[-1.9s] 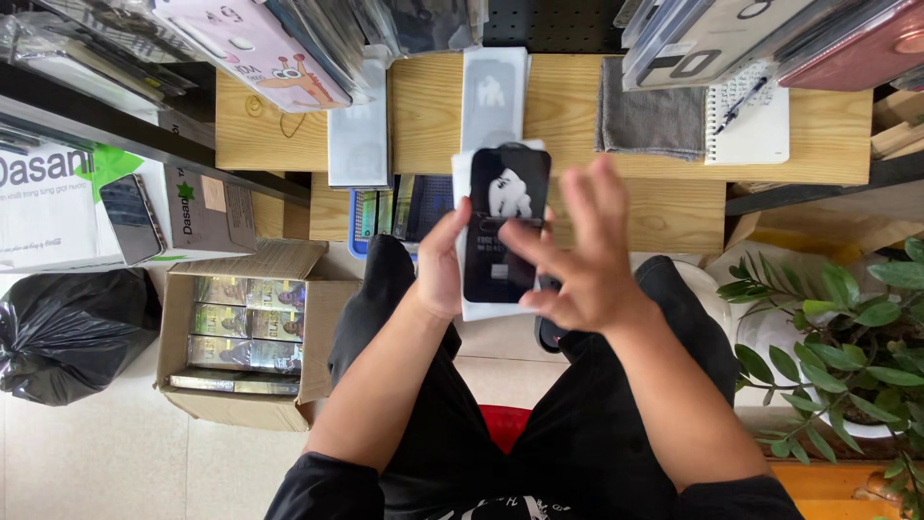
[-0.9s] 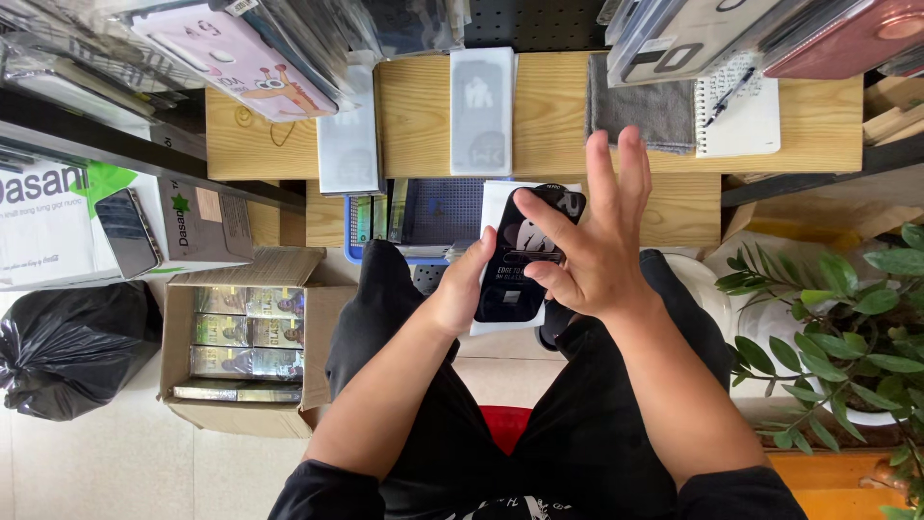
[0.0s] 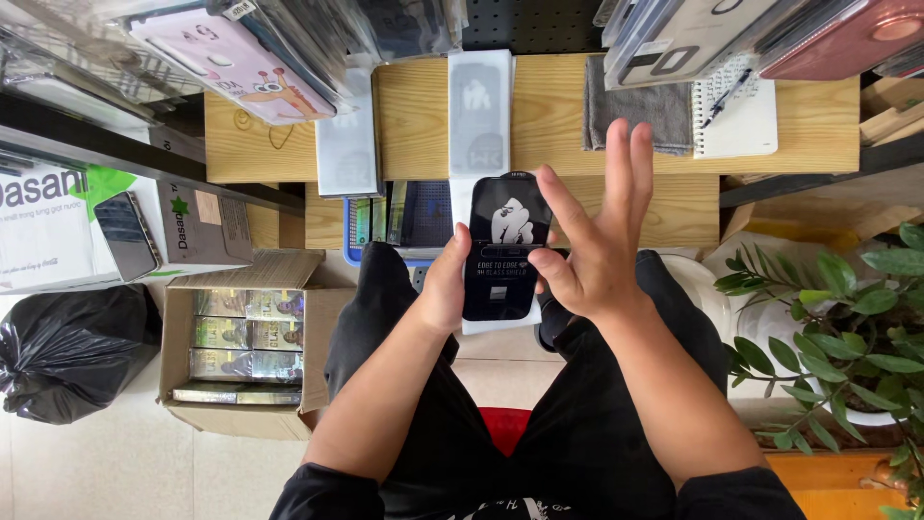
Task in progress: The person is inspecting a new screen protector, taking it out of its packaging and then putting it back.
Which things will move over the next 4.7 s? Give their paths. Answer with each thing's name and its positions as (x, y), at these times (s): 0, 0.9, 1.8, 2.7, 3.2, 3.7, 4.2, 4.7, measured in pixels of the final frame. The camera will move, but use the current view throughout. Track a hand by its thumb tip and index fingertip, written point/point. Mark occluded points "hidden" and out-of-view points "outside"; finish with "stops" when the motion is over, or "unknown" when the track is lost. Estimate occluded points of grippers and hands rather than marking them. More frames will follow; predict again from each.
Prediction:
black glass screen protector with gorilla logo: (505, 247) (499, 241) (467, 218) (501, 247) (498, 240) (475, 219) (458, 209) (429, 189)
white translucent packaging sleeve: (497, 254) (489, 247) (464, 230) (497, 255) (496, 247) (475, 231) (456, 215) (434, 200)
left hand: (471, 217)/(541, 220) (459, 197)/(529, 202) (413, 185)/(504, 187) (470, 197)/(530, 229) (468, 198)/(514, 207) (444, 187)/(492, 190) (418, 177)/(493, 165) (389, 167)/(439, 136)
right hand: (530, 259)/(536, 169) (484, 301)/(468, 223) (500, 323)/(464, 259) (535, 272)/(543, 168) (523, 253)/(535, 165) (510, 275)/(498, 200) (502, 285)/(485, 209) (499, 313)/(473, 243)

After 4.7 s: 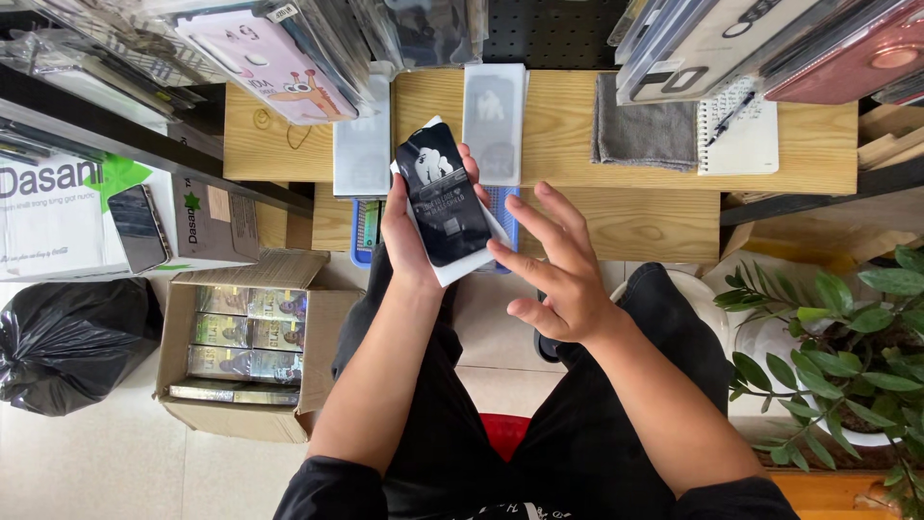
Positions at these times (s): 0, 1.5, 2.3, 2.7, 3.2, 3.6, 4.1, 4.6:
black glass screen protector with gorilla logo: (443, 195) (472, 210) (470, 207) (488, 216) (531, 245) (540, 249) (548, 249) (556, 246)
white translucent packaging sleeve: (448, 205) (469, 225) (463, 220) (468, 226) (509, 241) (524, 236) (530, 236) (534, 235)
left hand: (406, 172)/(455, 144) (421, 181)/(495, 173) (422, 177)/(447, 156) (471, 196)/(456, 139) (513, 260)/(518, 163) (556, 300)/(518, 174) (562, 305)/(523, 174) (564, 304)/(521, 174)
right hand: (512, 314)/(487, 246) (491, 321)/(467, 268) (500, 333)/(476, 275) (520, 341)/(484, 277) (569, 319)/(516, 252) (575, 292)/(539, 220) (609, 267)/(552, 209) (591, 250)/(560, 177)

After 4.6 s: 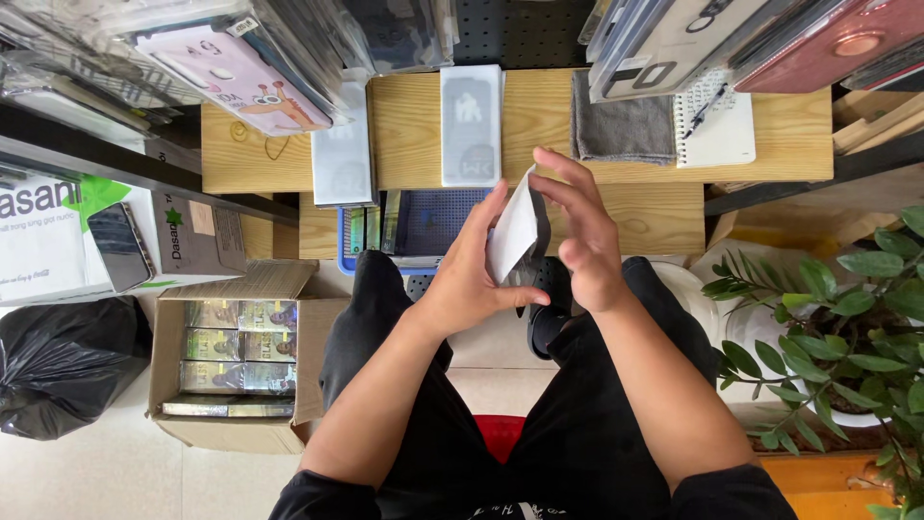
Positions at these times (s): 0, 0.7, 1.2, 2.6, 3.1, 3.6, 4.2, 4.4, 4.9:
black glass screen protector with gorilla logo: (534, 246) (585, 226) (582, 242) (566, 231) stops
white translucent packaging sleeve: (513, 235) (448, 218) (449, 217) (458, 221) stops
left hand: (546, 303)/(496, 176) (460, 220)/(437, 165) (455, 216)/(449, 166) (460, 217)/(466, 173) (473, 213)/(480, 168) (470, 215)/(477, 171) stops
right hand: (566, 249)/(534, 177) (661, 189)/(559, 150) (663, 202)/(566, 164) (635, 191)/(544, 159) (630, 178)/(543, 152) (630, 177)/(541, 153) (629, 193)/(542, 159) stops

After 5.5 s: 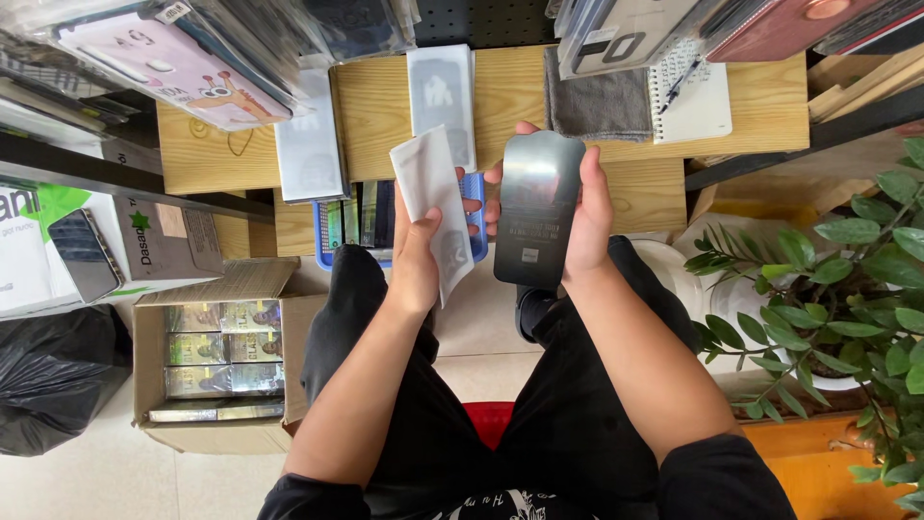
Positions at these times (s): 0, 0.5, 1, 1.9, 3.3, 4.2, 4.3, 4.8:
right hand: (597, 150)/(515, 129) (597, 158)/(517, 134) (597, 163)/(514, 135) (599, 176)/(516, 144) (601, 158)/(519, 134) (603, 173)/(518, 146) (601, 175)/(516, 146) (596, 161)/(514, 137)

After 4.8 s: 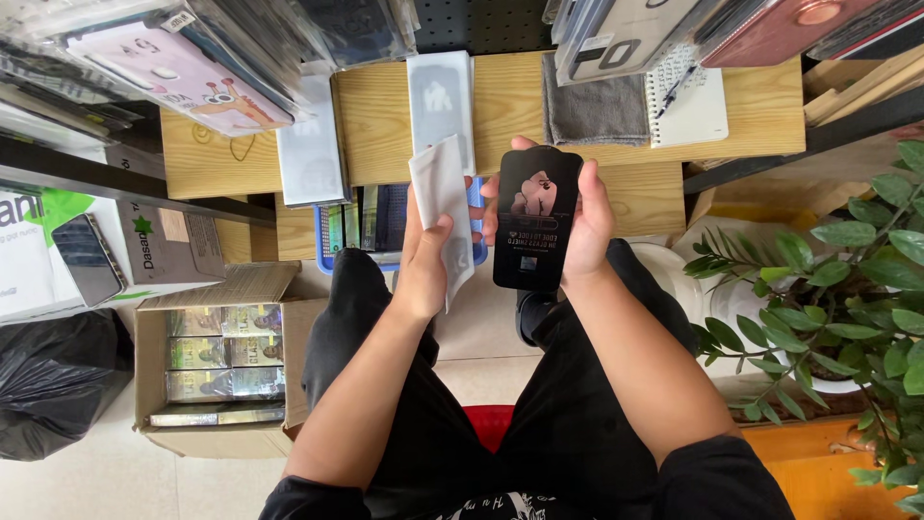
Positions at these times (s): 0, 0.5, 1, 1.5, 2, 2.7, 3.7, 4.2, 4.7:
black glass screen protector with gorilla logo: (536, 218) (527, 205) (509, 235) (497, 232) (490, 244) (469, 257) (462, 251) (457, 236) (438, 222)
white translucent packaging sleeve: (445, 218) (466, 208) (485, 236) (487, 238) (481, 240) (468, 251) (463, 246) (455, 233) (435, 219)
left hand: (445, 215)/(458, 175) (487, 227)/(450, 160) (492, 215)/(492, 171) (477, 203)/(499, 191) (447, 204)/(522, 220) (416, 205)/(516, 228) (414, 199)/(503, 214) (405, 188)/(495, 206) (389, 188)/(463, 180)
right hand: (593, 165)/(513, 141) (575, 147)/(517, 123) (486, 186)/(514, 161) (521, 166)/(507, 157) (554, 192)/(527, 144) (561, 176)/(496, 171) (535, 173)/(479, 194) (517, 233)/(514, 153) (469, 288)/(436, 210)

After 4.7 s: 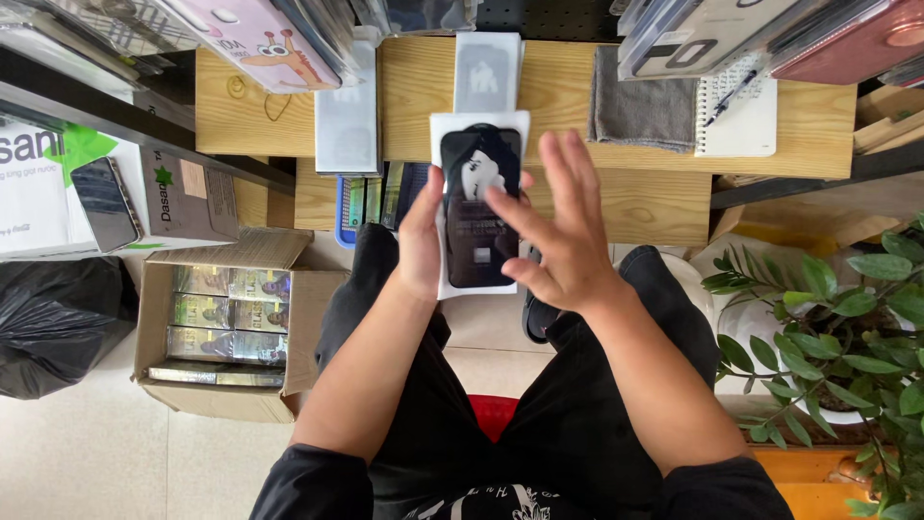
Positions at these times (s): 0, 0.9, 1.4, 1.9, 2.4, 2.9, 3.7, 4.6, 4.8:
black glass screen protector with gorilla logo: (481, 207) (446, 185) (473, 216) (530, 274) (529, 297) (632, 242) (604, 235) (590, 244) (584, 250)
white translucent packaging sleeve: (478, 204) (442, 185) (471, 212) (530, 264) (526, 289) (503, 218) (496, 230) (496, 250) (494, 254)
left hand: (436, 166)/(512, 167) (386, 157)/(482, 145) (421, 173)/(516, 179) (515, 237)/(567, 248) (525, 260)/(561, 259) (509, 207)/(523, 215) (506, 213)/(501, 219) (506, 222)/(500, 238) (507, 220)/(496, 243)
right hand: (510, 277)/(486, 194) (443, 339)/(415, 289) (568, 202)/(573, 233) (576, 279)/(552, 190) (584, 334)/(527, 233) (719, 246)/(613, 178) (639, 261)/(600, 177) (591, 288)/(569, 196) (578, 291)/(566, 198)

